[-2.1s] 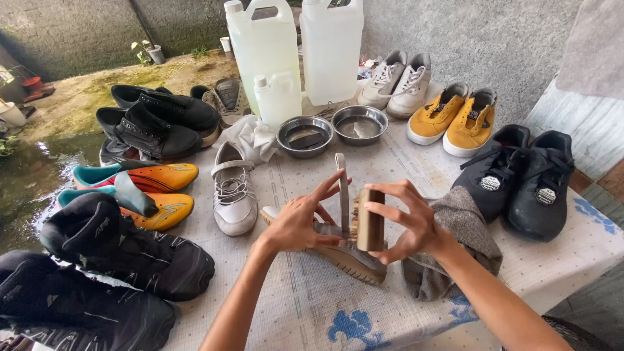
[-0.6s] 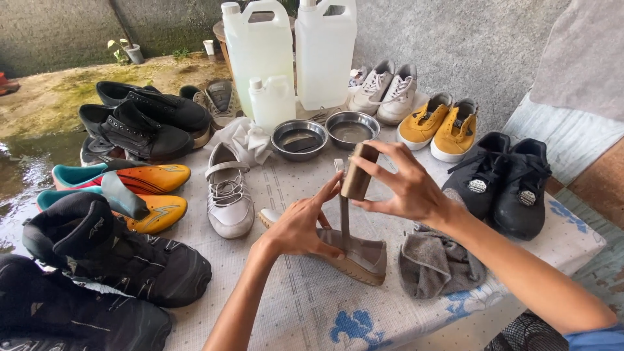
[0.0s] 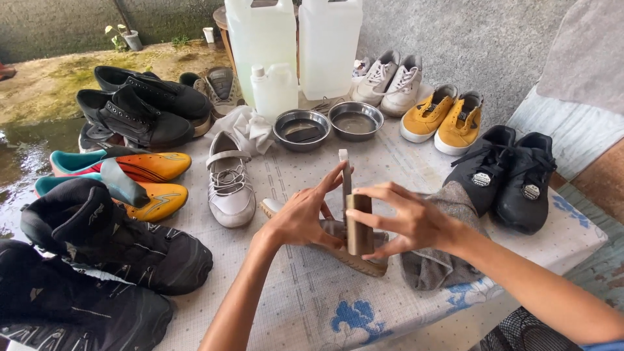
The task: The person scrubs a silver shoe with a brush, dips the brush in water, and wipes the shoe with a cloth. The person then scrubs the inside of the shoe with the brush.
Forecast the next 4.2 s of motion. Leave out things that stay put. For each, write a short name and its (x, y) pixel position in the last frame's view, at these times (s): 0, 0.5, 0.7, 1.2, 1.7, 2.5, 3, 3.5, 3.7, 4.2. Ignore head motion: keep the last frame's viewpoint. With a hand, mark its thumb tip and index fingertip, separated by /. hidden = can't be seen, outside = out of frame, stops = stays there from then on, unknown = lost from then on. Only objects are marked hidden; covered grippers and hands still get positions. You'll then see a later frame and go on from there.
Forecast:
wooden scrub brush: (359, 224) (360, 177) (355, 220) (360, 170) (362, 166) (363, 146) (369, 171) (365, 194) (367, 143) (374, 126)
left hand: (342, 249)/(344, 160) (340, 249)/(341, 162) (342, 250)/(342, 160) (344, 249)/(342, 159) (346, 252)/(339, 155) (340, 244)/(332, 154) (350, 238)/(334, 152) (348, 239)/(337, 154) (349, 244)/(338, 157) (350, 242)/(343, 156)
right hand: (361, 257)/(350, 218) (355, 211)/(352, 171) (358, 251)/(346, 213) (358, 202)/(357, 162) (358, 200)/(353, 158) (358, 182)/(355, 136) (367, 206)/(359, 165) (371, 224)/(357, 189) (362, 179)/(360, 137) (366, 161)/(364, 119)

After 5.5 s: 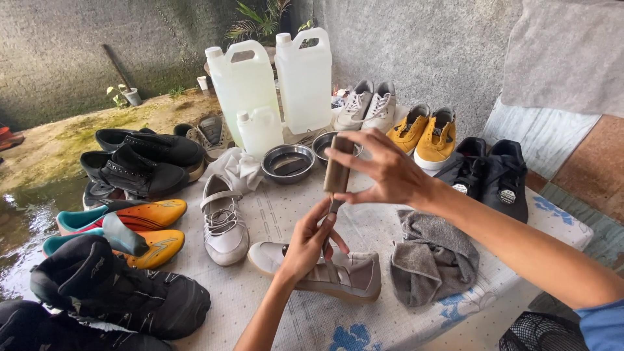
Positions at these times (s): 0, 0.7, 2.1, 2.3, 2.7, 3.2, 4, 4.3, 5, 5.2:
wooden scrub brush: (338, 165) (335, 176) (333, 169) (346, 150) (356, 190) (339, 206) (339, 218) (346, 221) (343, 217) (361, 200)
silver strap shoe with tan sole: (318, 271) (317, 268) (317, 268) (318, 265) (320, 253) (320, 254) (317, 249) (317, 250) (315, 245) (319, 242)
left hand: (331, 216)/(339, 195) (334, 213)/(345, 208) (329, 208)/(337, 195) (325, 203)/(333, 189) (323, 184)/(327, 180) (319, 178)/(324, 178) (312, 178)/(313, 175) (309, 178)/(310, 175) (301, 179)/(300, 177) (298, 180)/(297, 178)
right hand: (337, 200)/(328, 158) (334, 210)/(322, 167) (330, 204)/(321, 161) (345, 167)/(350, 135) (359, 217)/(354, 174) (349, 240)/(330, 199) (346, 250)/(329, 212) (343, 245)/(345, 202) (330, 243)/(342, 204) (350, 218)/(367, 184)

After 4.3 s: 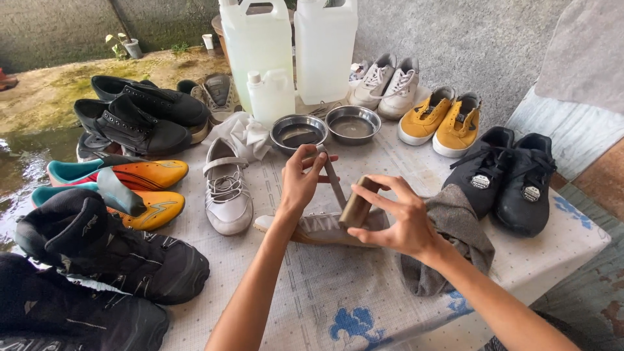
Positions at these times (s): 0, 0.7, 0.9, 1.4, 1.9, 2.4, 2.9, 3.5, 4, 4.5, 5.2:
wooden scrub brush: (359, 203) (356, 198) (378, 182) (356, 197) (342, 173) (356, 187) (359, 208) (351, 173) (365, 172) (362, 178) (351, 200)
silver strap shoe with tan sole: (325, 229) (322, 224) (326, 221) (323, 224) (327, 222) (324, 224) (323, 224) (328, 230) (329, 227) (335, 223) (312, 271)
left hand: (323, 152)/(325, 149) (314, 152)/(313, 150) (311, 153)/(310, 151) (314, 152)/(314, 151) (316, 151)/(316, 150) (319, 150)/(318, 148) (324, 149)/(324, 147) (335, 153)/(335, 149) (337, 146)/(337, 150) (311, 149)/(307, 160) (291, 203)/(302, 192)
right hand: (353, 227)/(360, 182) (340, 224)/(356, 184) (364, 200)/(386, 166) (348, 225)/(356, 186) (357, 192)/(334, 171) (374, 213)/(342, 180) (377, 234)/(343, 202) (356, 201)/(342, 168) (371, 184)/(380, 152) (362, 200)/(383, 166) (355, 221)/(354, 184)

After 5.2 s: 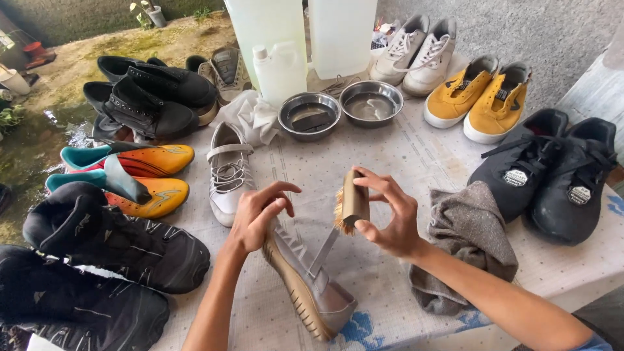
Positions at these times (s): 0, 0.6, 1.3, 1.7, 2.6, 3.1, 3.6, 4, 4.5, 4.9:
wooden scrub brush: (352, 201) (361, 193) (346, 204) (337, 224) (335, 215) (350, 199) (329, 221) (328, 229) (340, 212) (341, 219)
silver strap shoe with tan sole: (304, 275) (299, 287) (309, 264) stops
left hand: (285, 203)/(300, 189) (295, 315)/(331, 235) (319, 292)/(328, 229) (322, 279)/(327, 215) (323, 277)/(325, 209) (325, 277)/(326, 210) (323, 277)/(321, 216) (327, 275)/(327, 206) stops
right hand: (354, 225)/(358, 182) (374, 197)/(362, 170) (350, 229)/(349, 179) (342, 256)/(333, 204) (331, 236)/(332, 197) (344, 219)/(352, 184) (332, 253)/(330, 200) (325, 253)/(325, 208) (334, 233)/(337, 195) (336, 240)/(336, 199)

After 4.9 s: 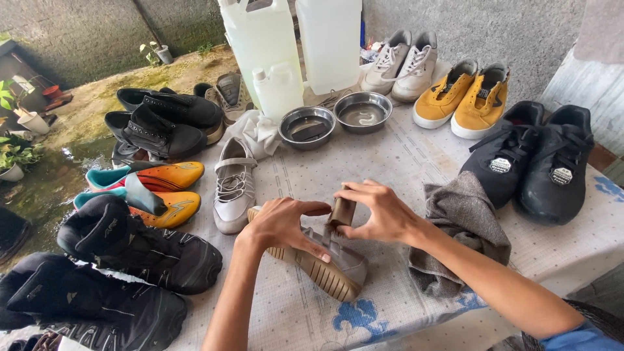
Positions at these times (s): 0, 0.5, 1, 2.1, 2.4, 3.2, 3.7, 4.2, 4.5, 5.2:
wooden scrub brush: (341, 213) (347, 201) (343, 204) (341, 200) (347, 200) (338, 212) (333, 230) (343, 188) (337, 196) (342, 174)
left hand: (331, 263)/(330, 207) (331, 264)/(329, 211) (328, 260)/(331, 208) (328, 261)/(325, 211) (329, 262)/(330, 208) (329, 260)/(328, 206) (330, 259)/(327, 204) (332, 263)/(322, 182) (330, 264)/(320, 183) (332, 263)/(332, 218)
right hand: (338, 232)/(336, 196) (344, 216)/(345, 184) (338, 224)/(342, 189) (339, 234)/(343, 191) (343, 225)/(344, 189) (344, 219)/(334, 196) (337, 242)/(326, 209) (337, 209)/(340, 175) (337, 215)/(334, 181) (338, 185)/(336, 161)

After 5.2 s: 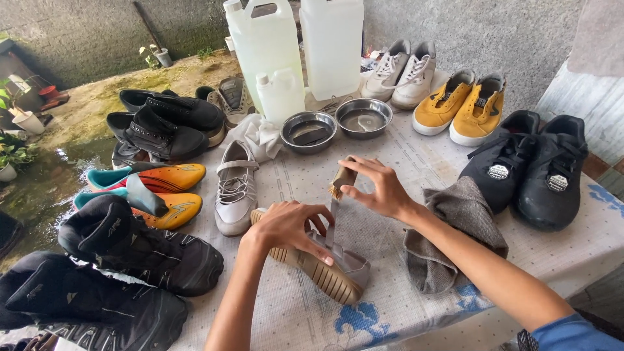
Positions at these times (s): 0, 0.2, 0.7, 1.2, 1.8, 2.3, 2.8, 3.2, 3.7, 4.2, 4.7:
wooden scrub brush: (343, 179) (337, 198) (345, 168) (333, 189) (342, 174) (333, 197) (333, 197) (331, 198) (332, 198) (332, 203) (331, 206)
left hand: (334, 266)/(333, 222) (332, 264)/(329, 233) (333, 264)/(331, 231) (332, 263)/(331, 230) (333, 265)/(330, 232) stops
right hand: (340, 190)/(337, 166) (332, 218)/(330, 193) (338, 191)/(337, 167) (331, 208)/(326, 185) (339, 198)/(334, 176) (334, 221)/(326, 200) (333, 218)/(325, 194) (328, 224)/(323, 199) stops

